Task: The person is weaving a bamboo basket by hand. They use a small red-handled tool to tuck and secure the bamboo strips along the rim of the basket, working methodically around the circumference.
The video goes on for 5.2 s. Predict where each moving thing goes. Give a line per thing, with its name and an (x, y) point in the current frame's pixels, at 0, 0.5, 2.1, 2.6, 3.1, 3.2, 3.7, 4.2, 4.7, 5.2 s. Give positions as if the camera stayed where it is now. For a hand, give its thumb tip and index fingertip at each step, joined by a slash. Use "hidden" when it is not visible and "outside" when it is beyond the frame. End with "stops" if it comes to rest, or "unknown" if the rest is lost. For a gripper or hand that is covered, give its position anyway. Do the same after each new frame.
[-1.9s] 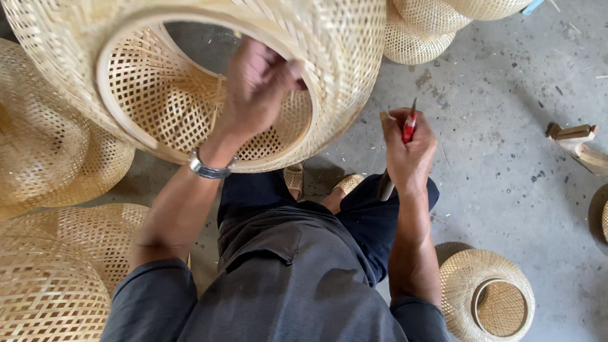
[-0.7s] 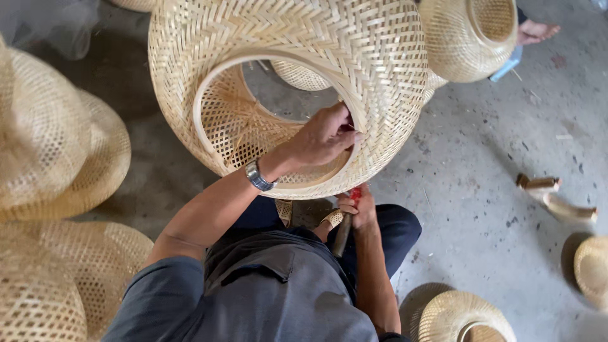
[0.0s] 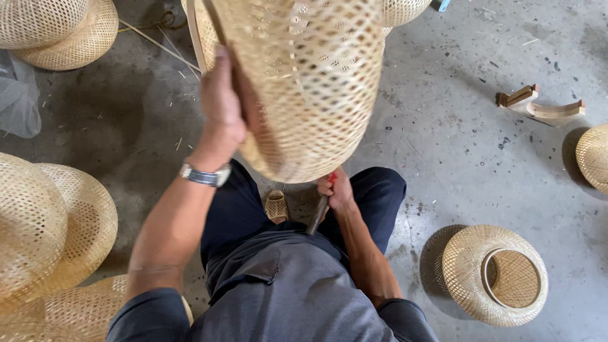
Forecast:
large woven bamboo basket: (290, 71) (208, 97) (237, 151) (221, 152) (199, 154) (206, 150) (200, 149) (195, 148) (198, 144) (205, 144)
red-handled knife: (328, 190) (359, 150) (313, 79) (331, 87) (352, 97) (356, 99) (344, 155) (337, 156) (345, 161) (320, 191)
left hand: (221, 52)/(249, 67) (135, 111)/(164, 102) (132, 170)/(156, 173) (97, 171)/(99, 164) (270, 178)/(261, 169) (267, 180)/(258, 173) (265, 187)/(258, 169) (261, 152)/(274, 141) (266, 136)/(279, 141) (268, 145)/(278, 154)
right hand: (338, 158)/(324, 163) (368, 116)/(346, 118) (301, 67)/(313, 77) unknown

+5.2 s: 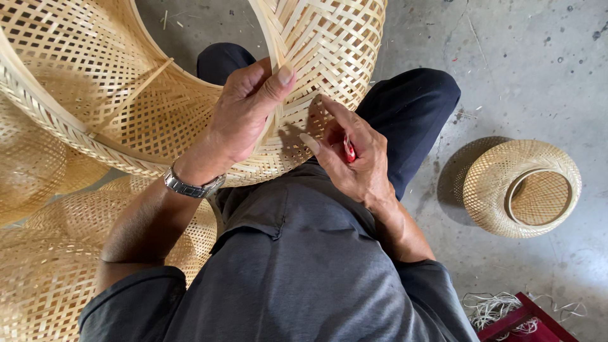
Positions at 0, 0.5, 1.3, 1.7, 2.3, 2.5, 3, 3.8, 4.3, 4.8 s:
red-handled knife: (349, 150) (346, 150) (366, 126) (341, 136) (338, 129) (332, 132) (342, 122) (353, 129) (343, 111) (338, 113)
left hand: (285, 77)/(298, 88) (278, 74)/(301, 71) (275, 78)/(287, 78) (302, 109)/(300, 84) (303, 108)/(299, 84) (301, 107)/(300, 82) (298, 103)/(298, 77) (292, 82)/(291, 66) stops
right hand: (309, 142)/(327, 98) (309, 143)/(327, 92) (364, 117)/(351, 111) (336, 134)/(339, 128) (330, 130)/(337, 134) (323, 131)/(333, 138) (332, 119)/(340, 130) (343, 131)/(345, 107) (336, 109)/(341, 102) (331, 107)/(336, 105)

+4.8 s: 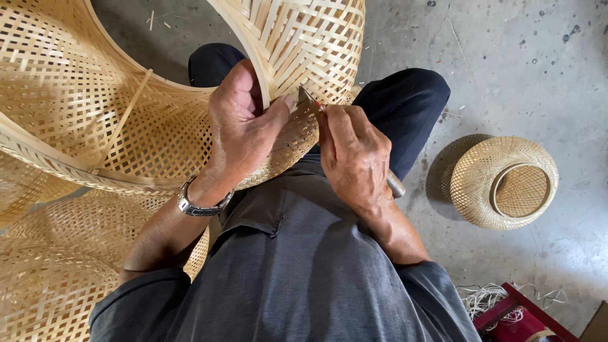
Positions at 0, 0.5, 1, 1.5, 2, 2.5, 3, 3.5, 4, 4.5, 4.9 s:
large woven bamboo basket: (171, 74) (170, 73) (166, 70) (163, 71) (163, 67) (171, 67) (170, 50) (166, 44) (177, 47) stops
red-handled knife: (331, 119) (330, 115) (353, 119) (341, 120) (328, 126) (375, 92) (369, 96) (368, 102) (373, 130) (356, 128) (359, 123)
left hand: (288, 92)/(282, 76) (287, 90)/(283, 71) (272, 79)/(269, 65) (259, 84)/(265, 75) (261, 85)/(269, 83) (266, 69)/(270, 22) (258, 58)/(261, 64) (275, 64)/(272, 37) (284, 77)/(280, 47) (279, 87)/(283, 51) (280, 91)/(286, 49)
right hand: (324, 113)/(329, 111) (326, 110)/(332, 107) (346, 117)/(347, 112) (334, 119)/(339, 111) (324, 123)/(329, 113) (343, 99)/(374, 33) (335, 101)/(370, 35) (333, 106)/(372, 44) (340, 111)/(351, 86) (326, 112)/(332, 78) (327, 114)/(333, 78)

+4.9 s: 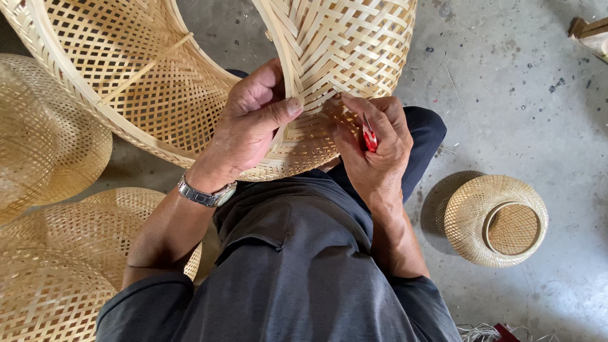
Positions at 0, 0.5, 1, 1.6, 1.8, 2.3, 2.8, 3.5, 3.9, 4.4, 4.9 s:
large woven bamboo basket: (209, 62) (210, 59) (210, 61) (225, 61) (224, 58) (223, 58) (223, 61) (205, 59) (176, 57) (165, 61) (167, 62)
red-handled knife: (370, 140) (368, 140) (369, 136) (423, 136) (418, 142) (363, 143) (349, 144) (388, 139) (337, 139) (310, 123) (314, 124)
left hand: (301, 105)/(309, 69) (302, 107)/(311, 67) (302, 112)/(313, 78) (297, 98)/(309, 61) (295, 91)/(307, 58) (298, 101)/(312, 74) (298, 105)/(317, 66) (287, 79)/(305, 56) (267, 65)/(280, 33) (273, 78)/(287, 48) (273, 79)/(281, 48)
right hand: (340, 129)/(349, 97) (335, 127)/(349, 98) (330, 123)/(348, 102) (392, 112)/(404, 103) (391, 119)/(402, 109) (342, 117)/(356, 102) (336, 128)/(351, 104) (387, 134)/(396, 99) (329, 140)/(347, 100) (293, 122)/(319, 69) (308, 110)/(321, 69)

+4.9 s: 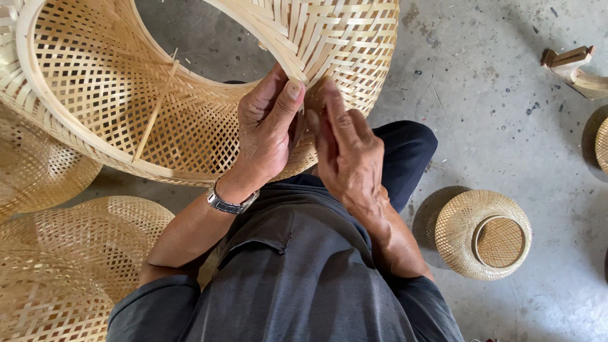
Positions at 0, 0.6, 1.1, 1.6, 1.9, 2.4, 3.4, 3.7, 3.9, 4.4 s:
large woven bamboo basket: (195, 68) (196, 69) (195, 69) (193, 63) (204, 58) (230, 46) (217, 47) (212, 54) (205, 59) (206, 66)
red-handled knife: (328, 133) (326, 131) (322, 125) (382, 107) (413, 98) (407, 113) (401, 109) (410, 100) (419, 116) (373, 125)
left hand: (293, 89)/(301, 61) (294, 91)/(304, 62) (297, 90)/(305, 55) (290, 88)/(299, 58) (277, 84)/(282, 91) (317, 65)/(301, 79) (293, 70)/(284, 70) (307, 82)/(304, 73) (311, 86)/(306, 75) (316, 95)/(309, 80)
right hand: (322, 119)/(338, 82) (310, 132)/(341, 80) (313, 126)/(333, 80) (365, 96)/(390, 64) (410, 80)/(415, 56) (403, 103)/(402, 80) (388, 102)/(403, 70) (401, 86)/(417, 57) (400, 97)/(426, 68) (352, 113)/(387, 55)

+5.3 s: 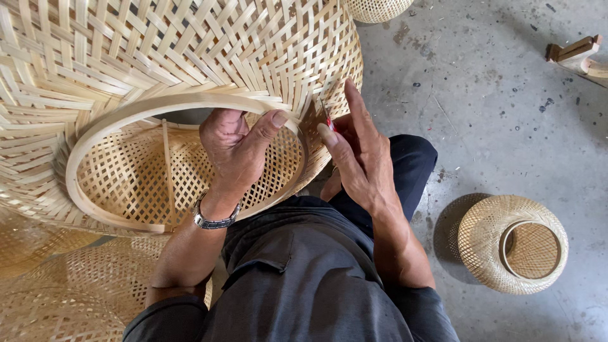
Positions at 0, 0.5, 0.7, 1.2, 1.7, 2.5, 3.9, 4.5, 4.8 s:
large woven bamboo basket: (179, 106) (179, 105) (178, 104) (169, 103) (174, 108) (174, 108) (162, 108) (181, 97) (164, 89)
red-handled knife: (332, 129) (332, 118) (329, 121) (323, 122) (317, 123) (305, 134) (388, 107) (402, 64) (387, 96)
left hand: (280, 116)/(269, 98) (287, 113)/(278, 98) (287, 111)/(280, 101) (273, 109)/(264, 97) (283, 115)/(275, 105) (282, 114)/(274, 101) (270, 119)/(261, 110) (158, 76)/(179, 60) outside
right hand: (331, 129)/(351, 81) (320, 115)/(332, 76) (322, 114)/(330, 79) (337, 116)/(355, 69) (316, 127)/(327, 69) (306, 138)/(303, 94) (381, 74)/(399, 49) (359, 79)/(375, 6) (350, 91)/(364, 55)

